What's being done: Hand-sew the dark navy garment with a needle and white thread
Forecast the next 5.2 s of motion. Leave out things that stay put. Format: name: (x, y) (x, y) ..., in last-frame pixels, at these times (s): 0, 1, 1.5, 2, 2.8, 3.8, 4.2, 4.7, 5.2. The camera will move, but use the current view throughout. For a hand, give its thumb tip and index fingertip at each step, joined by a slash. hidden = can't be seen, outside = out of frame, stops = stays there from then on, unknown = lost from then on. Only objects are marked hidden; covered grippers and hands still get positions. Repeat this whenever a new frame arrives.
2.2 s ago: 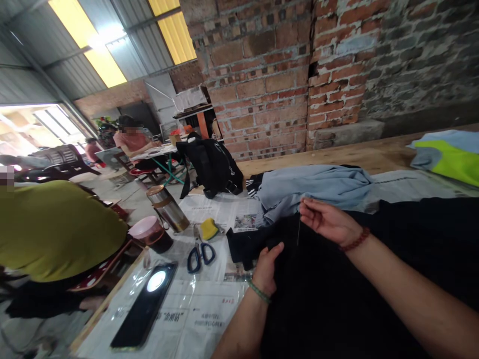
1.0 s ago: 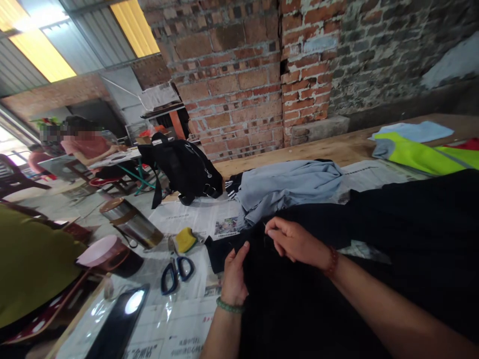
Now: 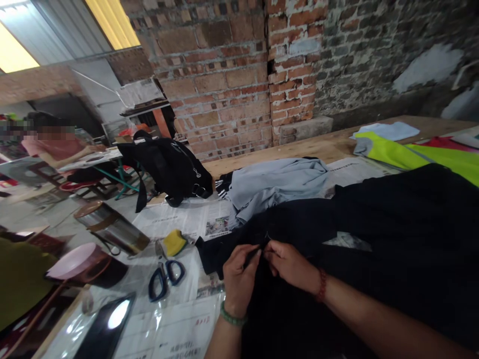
dark navy garment: (344, 261) (344, 258) (352, 254) stops
needle with white thread: (264, 246) (263, 244) (272, 233) (282, 218) (307, 191) (298, 198) (280, 215) (264, 243) (264, 244)
left hand: (260, 253)/(259, 248) (262, 259)/(268, 256) (265, 247)/(265, 243) (263, 247)/(263, 244) (253, 243)/(251, 242) (254, 242)/(252, 240) (256, 243)/(255, 241) (256, 243)/(255, 241) (257, 244)/(256, 245)
right hand: (265, 254)/(266, 263) (265, 242)/(261, 244) (270, 227)/(274, 233) (284, 209)/(283, 213) (307, 193)/(306, 191) (299, 198)/(298, 198) (283, 215)/(280, 216) (273, 249)/(261, 256) (269, 252)/(265, 261)

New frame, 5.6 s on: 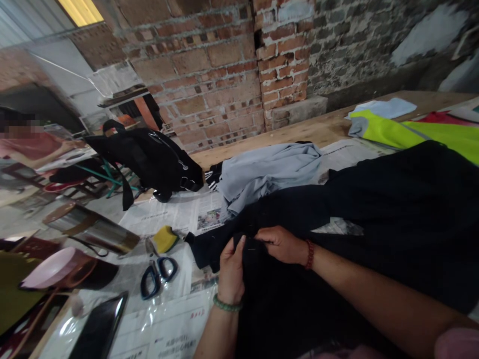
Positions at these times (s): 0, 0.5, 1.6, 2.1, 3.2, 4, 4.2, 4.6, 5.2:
needle with white thread: (254, 237) (254, 234) (255, 231) (275, 205) (282, 195) (253, 248) (254, 248) (253, 244) (255, 236)
left hand: (247, 239)/(247, 239) (251, 238)/(251, 245) (246, 236)/(246, 236) (245, 235)/(244, 237) (231, 239)/(223, 237) (240, 245)/(237, 255) (242, 244)/(239, 259) (253, 247)/(258, 246) (253, 253)/(263, 249)
right hand: (258, 246)/(256, 254) (262, 237)/(254, 234) (257, 230)/(255, 233) (279, 198)/(279, 201) (287, 195)/(283, 197) (259, 255)/(258, 258) (261, 255)/(260, 258) (258, 250)/(259, 253) (269, 225)/(261, 220)

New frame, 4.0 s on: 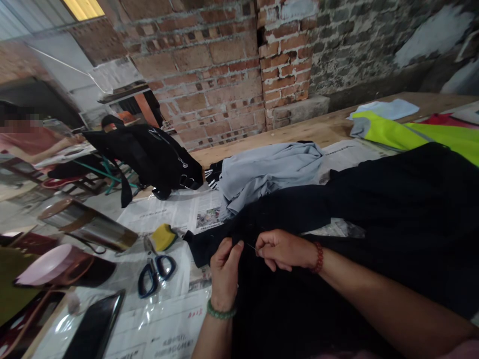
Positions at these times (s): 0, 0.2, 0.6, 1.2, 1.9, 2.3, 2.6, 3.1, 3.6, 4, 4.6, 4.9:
needle with white thread: (253, 247) (253, 248) (253, 244) (255, 235) (255, 232) (248, 235) (258, 243) (259, 232) (262, 228) (267, 219) (285, 194) (292, 189)
left hand: (240, 244)/(237, 255) (242, 244)/(238, 259) (253, 247)/(258, 245) (252, 252)/(263, 249) (250, 244)/(244, 233) (248, 248)/(252, 247) (255, 253)/(262, 250) (255, 243)/(254, 241) (257, 244)/(257, 239) (257, 244)/(255, 237) (253, 245)/(254, 240) (252, 244)/(254, 240)
right hand: (259, 255)/(258, 258) (260, 255)/(259, 258) (257, 250)/(258, 253) (269, 225)/(261, 220) (266, 245)/(256, 233) (263, 233)/(267, 242) (259, 243)/(256, 241) (259, 235)/(263, 236) (261, 227)/(266, 230) (268, 216)/(270, 218) (289, 195)/(288, 191) (295, 190)/(296, 187)

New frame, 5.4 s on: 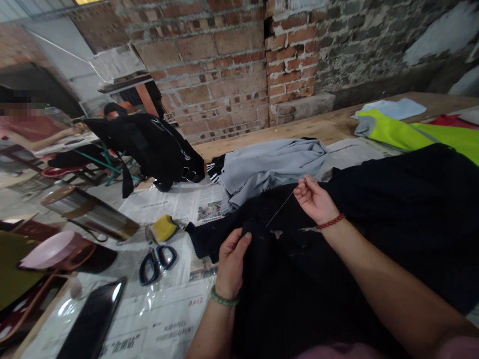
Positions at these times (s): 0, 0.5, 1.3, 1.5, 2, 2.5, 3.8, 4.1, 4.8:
needle with white thread: (304, 181) (260, 224) (264, 228) (263, 229) (260, 228) (256, 230) (283, 199) (296, 183) (281, 195)
left hand: (251, 235)/(253, 233) (252, 237)/(252, 233) (252, 236)/(252, 235) (254, 237)/(254, 234) (259, 236)/(258, 232) (252, 235)/(250, 231) (251, 237)/(247, 223) (249, 238)/(245, 222) (241, 235)/(239, 219)
right hand: (305, 179)/(307, 178) (265, 228)/(259, 230) (267, 235)/(259, 240) (265, 237)/(262, 243) (263, 237)/(260, 235) (262, 237)/(256, 227) (285, 192)/(285, 197) (298, 182)/(297, 182) (279, 200)/(278, 200)

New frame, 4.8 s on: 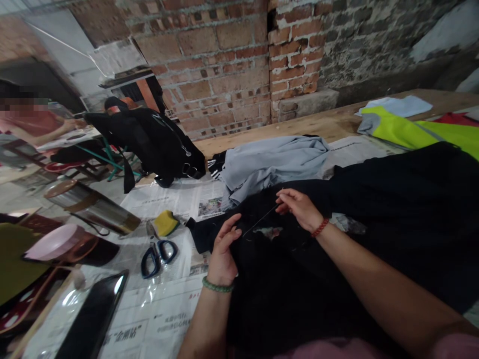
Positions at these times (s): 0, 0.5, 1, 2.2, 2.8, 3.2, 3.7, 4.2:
dark navy garment: (343, 245) (344, 250) (360, 262) (350, 253) (363, 252) (368, 259) (367, 256) (366, 253)
needle with white thread: (281, 192) (282, 197) (276, 215) hidden hidden hidden hidden (244, 308)
left hand: (241, 231)/(238, 215) (233, 227)/(229, 217) (229, 228)/(225, 219) (237, 230)/(233, 221) (242, 273)/(238, 253) (250, 281)/(251, 259) (270, 283)/(267, 286) (280, 324)/(282, 321)
right hand: (279, 197)/(278, 197) (284, 199)/(278, 199) (316, 242)/(305, 228) (319, 217)/(324, 227) (319, 222)/(327, 228) (320, 225)/(331, 237) (321, 232)/(329, 240) (320, 233)/(329, 239)

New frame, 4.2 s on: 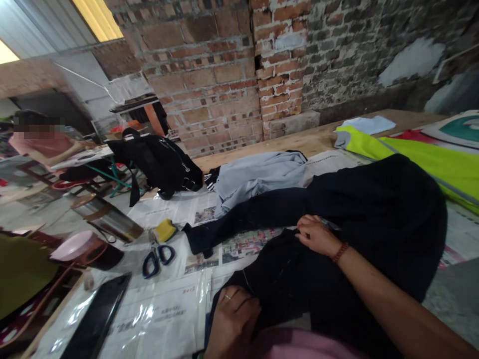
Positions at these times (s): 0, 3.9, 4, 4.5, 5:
dark navy garment: (329, 247) hidden hidden (340, 242) (340, 242)
needle with white thread: (229, 296) (275, 261) (285, 268) (360, 199) hidden
right hand: (297, 234)/(304, 239) (281, 275)/(271, 279) (284, 274)/(275, 285) (361, 204)/(354, 207) (424, 173)/(405, 179)

